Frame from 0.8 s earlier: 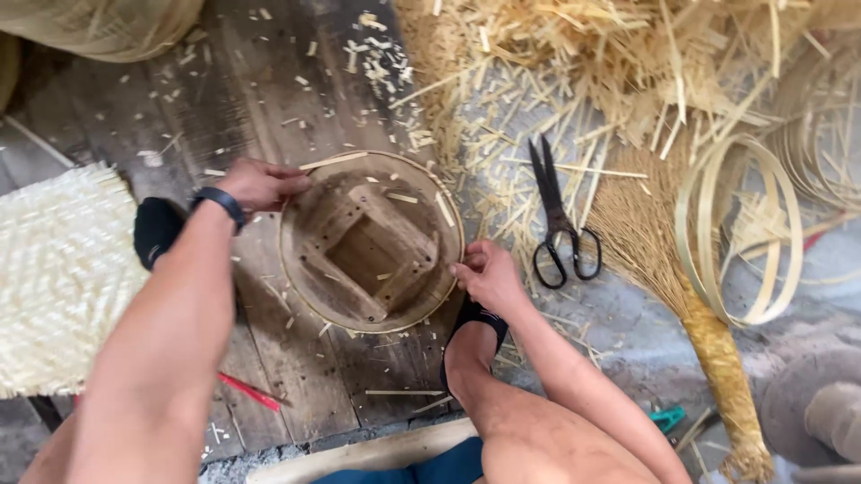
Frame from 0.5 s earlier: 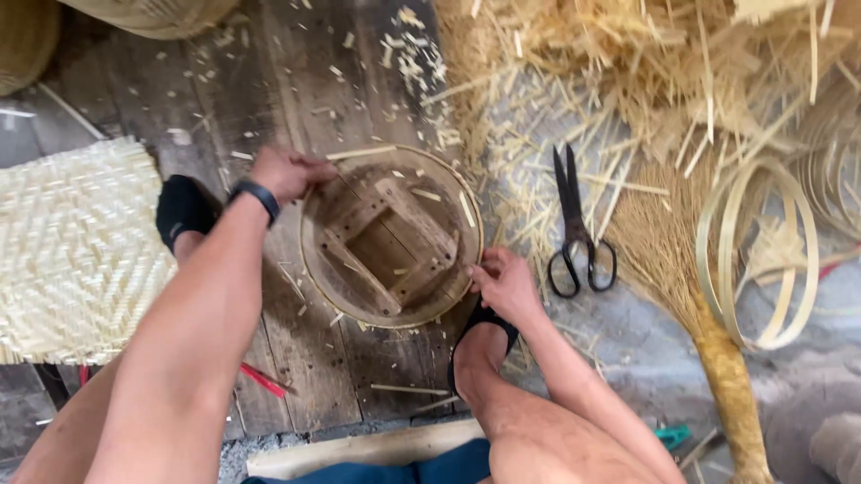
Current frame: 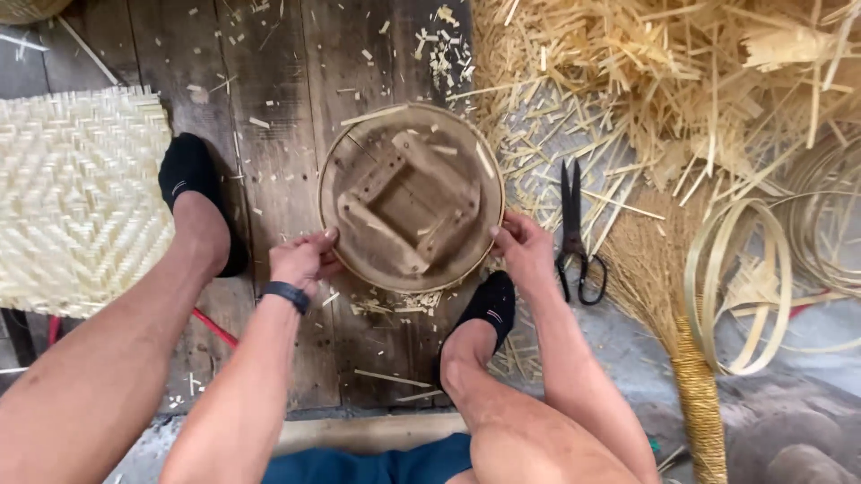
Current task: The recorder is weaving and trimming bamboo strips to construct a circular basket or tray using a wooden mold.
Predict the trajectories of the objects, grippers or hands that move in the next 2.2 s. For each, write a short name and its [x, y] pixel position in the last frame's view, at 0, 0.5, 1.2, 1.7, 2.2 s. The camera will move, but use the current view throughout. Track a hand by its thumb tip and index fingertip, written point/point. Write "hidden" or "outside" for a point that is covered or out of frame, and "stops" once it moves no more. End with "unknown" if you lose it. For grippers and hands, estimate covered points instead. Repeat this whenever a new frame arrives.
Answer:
round wooden mold: [410, 199] [419, 195] [457, 168] [559, 263] [449, 259]
round woven bamboo tray: [410, 198] [419, 193] [432, 151] [412, 136] [384, 145]
left hand: [332, 232]/[330, 236] [358, 257]/[353, 255] [392, 232]/[358, 188] [318, 156]/[319, 145] [239, 85]/[271, 93]
right hand: [491, 237]/[495, 224] [492, 247]/[497, 252] [456, 194]/[439, 162] [585, 227]/[534, 214] [530, 250]/[481, 238]

